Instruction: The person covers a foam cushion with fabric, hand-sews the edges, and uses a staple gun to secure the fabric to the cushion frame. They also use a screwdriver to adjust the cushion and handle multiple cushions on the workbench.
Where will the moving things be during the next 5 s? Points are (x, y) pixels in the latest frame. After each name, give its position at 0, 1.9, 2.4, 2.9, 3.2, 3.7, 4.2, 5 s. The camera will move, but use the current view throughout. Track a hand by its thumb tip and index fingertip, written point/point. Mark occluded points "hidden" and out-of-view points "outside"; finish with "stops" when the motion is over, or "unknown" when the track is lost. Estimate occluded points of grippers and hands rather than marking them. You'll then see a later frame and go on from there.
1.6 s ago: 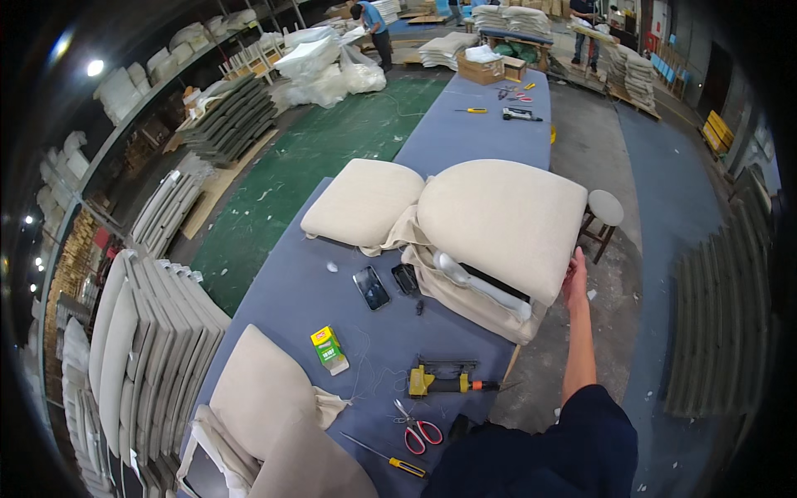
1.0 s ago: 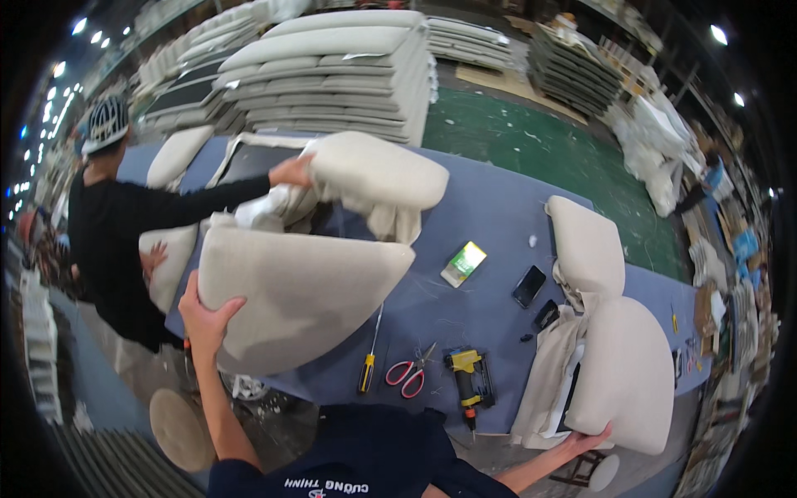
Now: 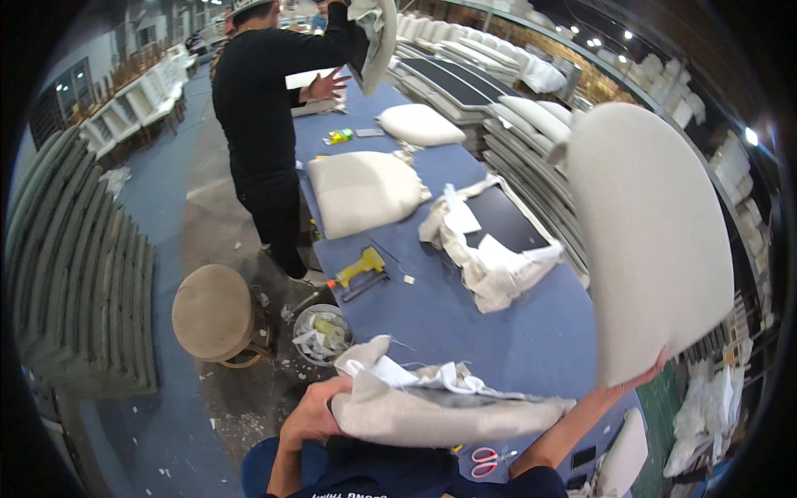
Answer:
beige fabric-covered seat cushion: (448, 408) (504, 359) (587, 364) (482, 337) (504, 359) (507, 339) (517, 321) (516, 300)
beige fabric-covered seat cushion: (648, 237) hidden hidden (366, 179) stops
left hand: (363, 426)/(362, 385) (472, 352)/(464, 318) (547, 397)/(547, 374) (443, 347)/(431, 325) (470, 389)/(460, 350) (472, 379)/(471, 338) (484, 350)/(488, 310) (515, 271)/(526, 237)
right hand: (657, 355)/(655, 336) outside outside outside outside (506, 470)/(512, 467) (466, 446)/(472, 447) (471, 439)/(476, 438)

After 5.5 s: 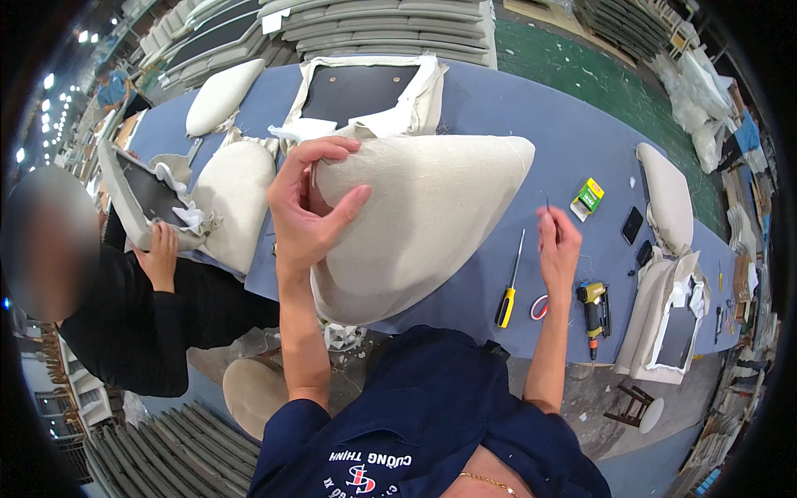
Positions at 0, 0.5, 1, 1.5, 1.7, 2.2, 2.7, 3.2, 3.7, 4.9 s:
beige fabric-covered seat cushion: (411, 218) (405, 241) (405, 259) (425, 225) (406, 239) (395, 260) (477, 238) (474, 246) (476, 237) (532, 327)
sewing needle with thread: (547, 203) (408, 215) (416, 238) hidden hidden hidden hidden hidden hidden hidden
left hand: (363, 183)/(347, 153) (365, 193)/(381, 196) (390, 227)/(396, 222) (422, 236)/(399, 185) (404, 210)/(381, 164) (378, 168)/(334, 142) (460, 227)/(433, 180) (467, 255)/(470, 183) (468, 263)/(471, 239) (550, 267)/(557, 230)
right hand: (540, 218)/(537, 218) (418, 224)/(445, 226) (416, 246)/(437, 245) (516, 214)/(515, 215) (543, 223)/(546, 218) (408, 275)/(415, 190) (546, 252)/(560, 204) (504, 250)/(528, 203) (495, 259)/(513, 198) (548, 259)/(561, 228)

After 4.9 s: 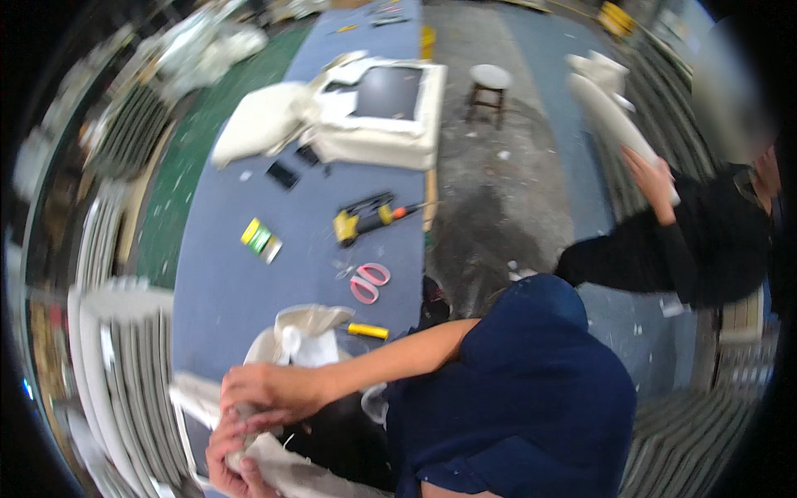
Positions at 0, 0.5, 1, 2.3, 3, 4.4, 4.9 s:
beige fabric-covered seat cushion: (318, 423) (320, 417) (302, 427) (284, 454) (296, 443) (263, 464) (243, 433)
left hand: (247, 462)/(231, 432) (222, 416)/(232, 416) (220, 444)/(224, 438) (233, 456)/(239, 451) (227, 463)/(234, 457) (248, 470)/(242, 463) (249, 464)/(238, 465)
right hand: (253, 435)/(233, 414) (258, 422)/(241, 403) (249, 448)/(232, 436) (259, 456)/(250, 445) (256, 463)/(246, 452) (261, 467)/(253, 457) (257, 463)/(244, 453)

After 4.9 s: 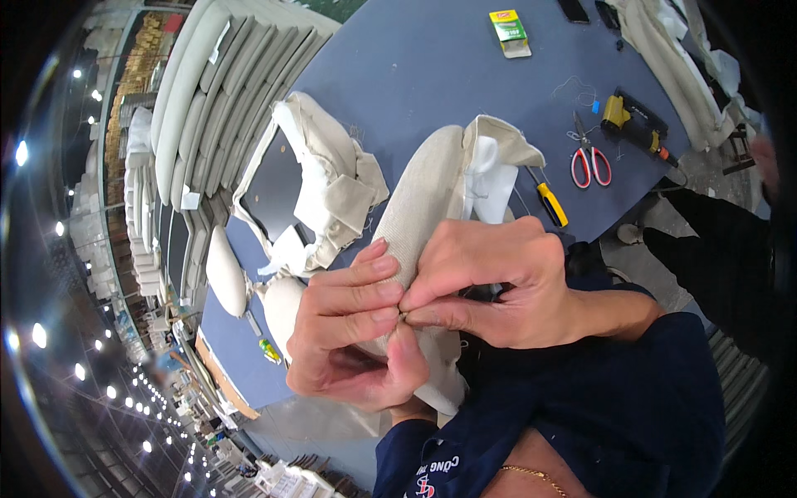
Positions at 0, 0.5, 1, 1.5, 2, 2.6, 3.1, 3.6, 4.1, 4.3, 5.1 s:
beige fabric-covered seat cushion: (436, 261) (449, 250) (473, 297) (501, 304) (522, 249) (472, 256) (393, 243) (380, 163) (409, 191) (450, 205) (520, 191)
left hand: (406, 318)/(385, 313) (401, 328)/(385, 322) (413, 351)/(388, 341) (392, 372)/(380, 346) (382, 348)/(367, 335) (333, 253)/(322, 256) (351, 230)/(338, 214) (352, 210)/(330, 166) (371, 188)/(351, 149) (399, 197)/(376, 157) unknown
right hand: (416, 321)/(414, 297) (434, 325)/(416, 291) (431, 340)/(425, 322) (420, 355)/(411, 330) (405, 338)/(410, 318) (374, 274)/(398, 252) (380, 222)/(413, 198) (367, 195)/(389, 179) (389, 173)/(399, 172) (412, 181)/(402, 182) (521, 125)/(516, 144)

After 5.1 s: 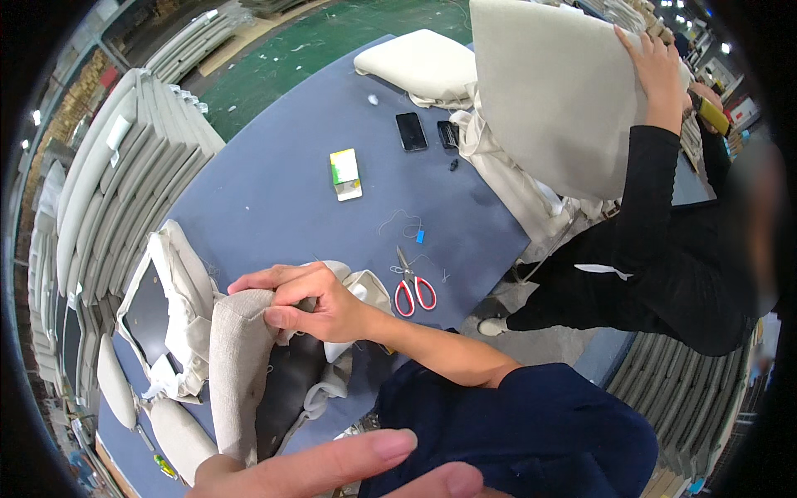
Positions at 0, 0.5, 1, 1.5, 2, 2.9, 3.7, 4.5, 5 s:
beige fabric-covered seat cushion: (274, 367) (269, 375) (277, 378) (274, 377) (268, 395) (314, 354) (273, 333) (290, 337) (281, 355)
yellow pneumatic staple gun: (710, 115) (710, 115) (710, 115) (710, 115) (710, 115) (710, 115) (710, 115) (439, 233) (395, 236)
left hand: outside outside outside outside outside (306, 410)/(288, 381) (219, 279)/(217, 270) (239, 275)/(224, 255) (257, 273)/(240, 250)
right hand: (268, 322)/(277, 329) (267, 331)/(278, 333) (276, 336)/(277, 338) (276, 351)/(286, 356) (269, 353)/(278, 354) (238, 355)/(247, 360) (340, 261)/(334, 250) (432, 245)/(441, 231) (370, 273)/(373, 251)

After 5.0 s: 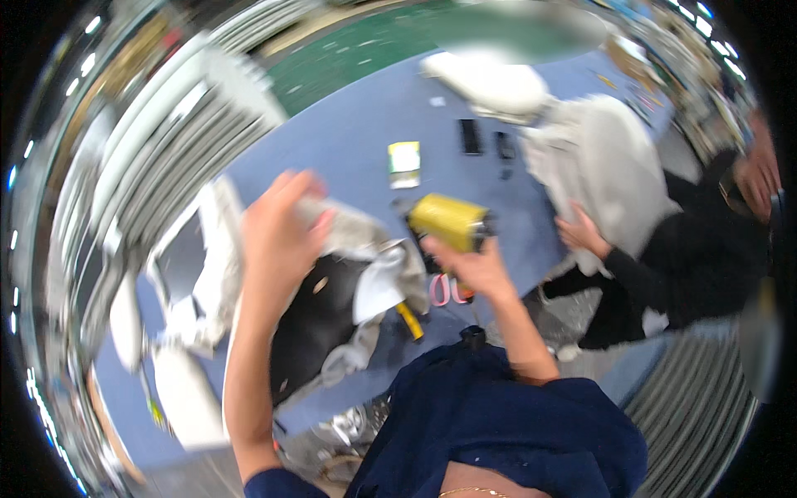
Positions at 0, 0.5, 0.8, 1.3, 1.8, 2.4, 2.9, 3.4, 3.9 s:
beige fabric-covered seat cushion: (330, 299) (313, 330) (315, 322) (320, 309) (323, 289) (333, 281) (313, 291) (325, 286) (324, 293)
yellow pneumatic staple gun: (446, 224) (408, 233) (406, 242) (414, 257) (386, 204) (392, 210) (398, 222) (387, 208) (372, 245)
left hand: (325, 218)/(316, 194) (328, 220)/(326, 195) (332, 225)/(331, 198) (289, 182)/(320, 182) (325, 180)/(307, 156) (318, 205)/(322, 150) (297, 184)/(292, 173) (319, 198)/(305, 152) (293, 243)/(306, 163)
right hand: (425, 243)/(429, 227) (384, 261)/(385, 247) (386, 262)/(388, 245) (389, 279)/(393, 258) (364, 228)/(370, 209) (368, 238)/(372, 218) (372, 247)/(375, 228) (362, 230)/(366, 209) (354, 273)/(359, 246)

